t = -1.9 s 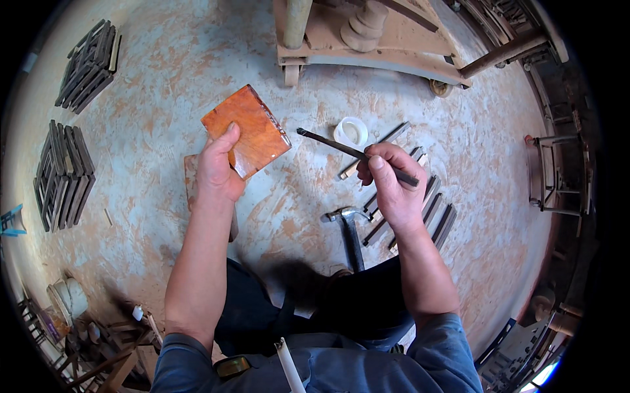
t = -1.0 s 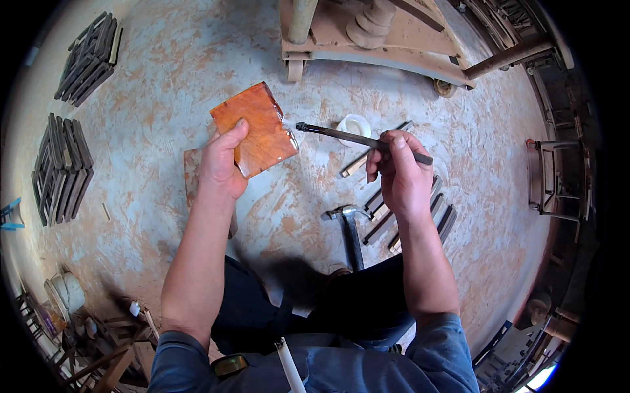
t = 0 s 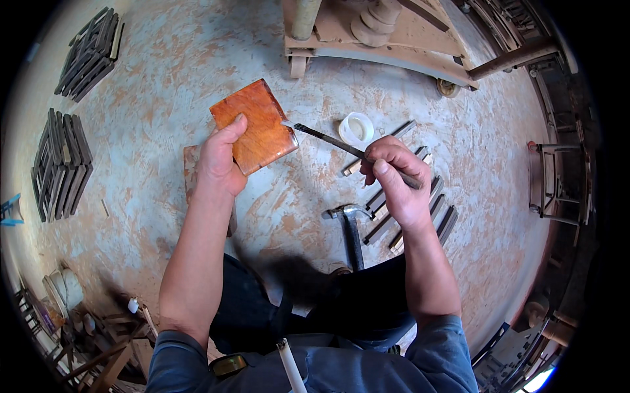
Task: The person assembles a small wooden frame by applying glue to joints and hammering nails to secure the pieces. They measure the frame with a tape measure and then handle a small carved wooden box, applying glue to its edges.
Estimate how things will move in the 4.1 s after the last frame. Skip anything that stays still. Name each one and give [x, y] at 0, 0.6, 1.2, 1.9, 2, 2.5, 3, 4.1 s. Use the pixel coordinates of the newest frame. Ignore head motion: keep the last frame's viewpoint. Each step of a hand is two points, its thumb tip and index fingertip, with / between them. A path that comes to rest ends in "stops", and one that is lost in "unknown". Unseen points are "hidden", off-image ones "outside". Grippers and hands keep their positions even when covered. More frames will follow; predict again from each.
carved wooden tissue box: [255, 127] [253, 127] [255, 127] hidden hidden hidden [264, 133] [272, 137]
dark glue applicator stick: [358, 153] [349, 161] [344, 160] [340, 159] [343, 159] [341, 158] [341, 159] [349, 157]
right hand: [371, 162]/[367, 163] [357, 184]/[357, 168] [351, 186]/[347, 169] [349, 184]/[344, 168] [350, 185]/[346, 168] [349, 182]/[347, 165] [349, 184]/[346, 166] [354, 183]/[353, 166]

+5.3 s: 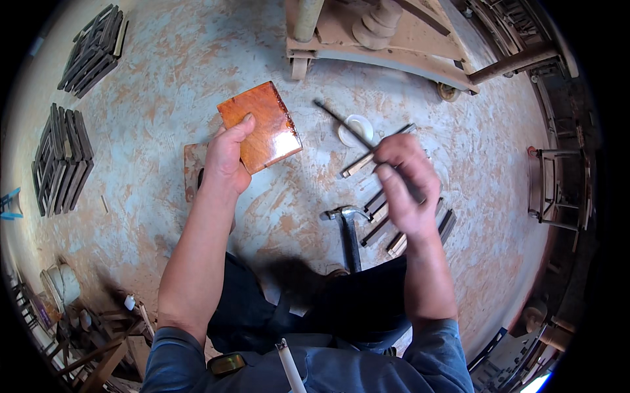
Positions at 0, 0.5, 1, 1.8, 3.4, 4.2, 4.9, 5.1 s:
carved wooden tissue box: [260, 127] [259, 129] [282, 150] [298, 152] [245, 141] stops
dark glue applicator stick: [369, 145] [378, 132] [387, 148] [404, 149] [360, 128] [367, 134] [359, 138] [366, 139]
left hand: [252, 116]/[255, 107] [248, 117]/[254, 111] [268, 146]/[273, 135] [288, 143]/[299, 131] [236, 132]/[241, 121] [234, 137]/[237, 125] [238, 138]/[243, 125] [234, 133]/[241, 123]
right hand: [377, 168]/[377, 154] [379, 127]/[379, 129] [388, 141]/[387, 142] [423, 142]/[417, 150] [393, 115]/[376, 122] [393, 125]/[376, 130] [382, 136]/[367, 136] [382, 143]/[370, 139]

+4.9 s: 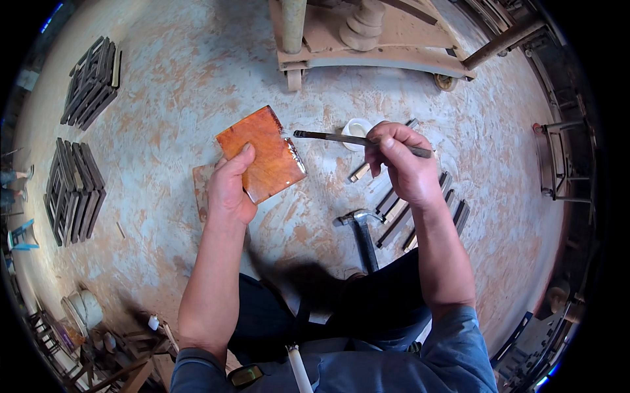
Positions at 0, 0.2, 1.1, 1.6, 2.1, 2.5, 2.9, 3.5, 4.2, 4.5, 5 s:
carved wooden tissue box: [262, 153] [259, 152] [245, 144] [236, 144] [238, 145] [235, 144] [242, 145] [250, 147] [255, 148] [255, 151] [255, 158]
dark glue applicator stick: [362, 140] [368, 140] [367, 151] [347, 162] [348, 163] [348, 169] [355, 166] [353, 174] [372, 158] [390, 134] [378, 133]
left hand: [251, 146]/[255, 135] [247, 142]/[253, 133] [220, 136]/[232, 127] [211, 137]/[226, 124] [219, 137]/[231, 125] [217, 135]/[230, 124] [215, 136]/[230, 124] [206, 136]/[225, 123] [210, 137]/[231, 123] [202, 140]/[221, 125] [193, 145]/[216, 127]
right hand: [383, 136]/[370, 138] [383, 143]/[372, 141] [370, 165]/[366, 153] [350, 177]/[348, 162] [354, 180]/[350, 165] [352, 186]/[347, 172] [359, 185]/[355, 169] [358, 191]/[354, 175] [375, 178]/[373, 160] [396, 143]/[389, 132] [382, 123]/[380, 129]

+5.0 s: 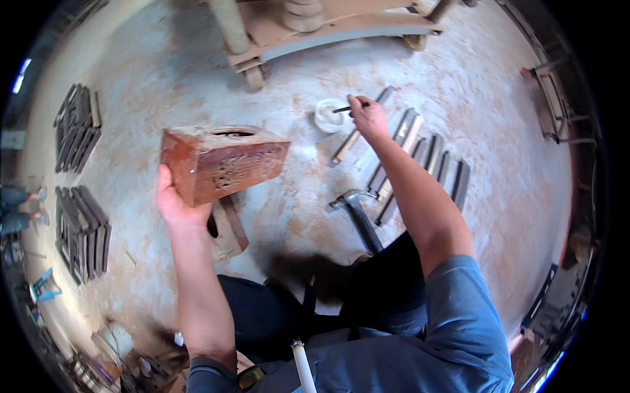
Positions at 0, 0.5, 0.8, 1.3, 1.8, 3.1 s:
carved wooden tissue box: [222, 162] [222, 165] [218, 166] [224, 155] [215, 159] [236, 155]
dark glue applicator stick: [349, 108] [353, 114] [345, 110] [345, 112] [355, 112] [285, 121]
left hand: [163, 165]/[179, 143] [160, 171]/[178, 149] [158, 174]/[177, 153] [176, 160]/[193, 142] [167, 164]/[183, 143] [179, 160]/[194, 138]
right hand: [350, 97]/[351, 104] [349, 106]/[351, 109] [343, 106]/[346, 112] [343, 102]/[344, 112] [364, 98]/[360, 110] [314, 96]/[306, 113]

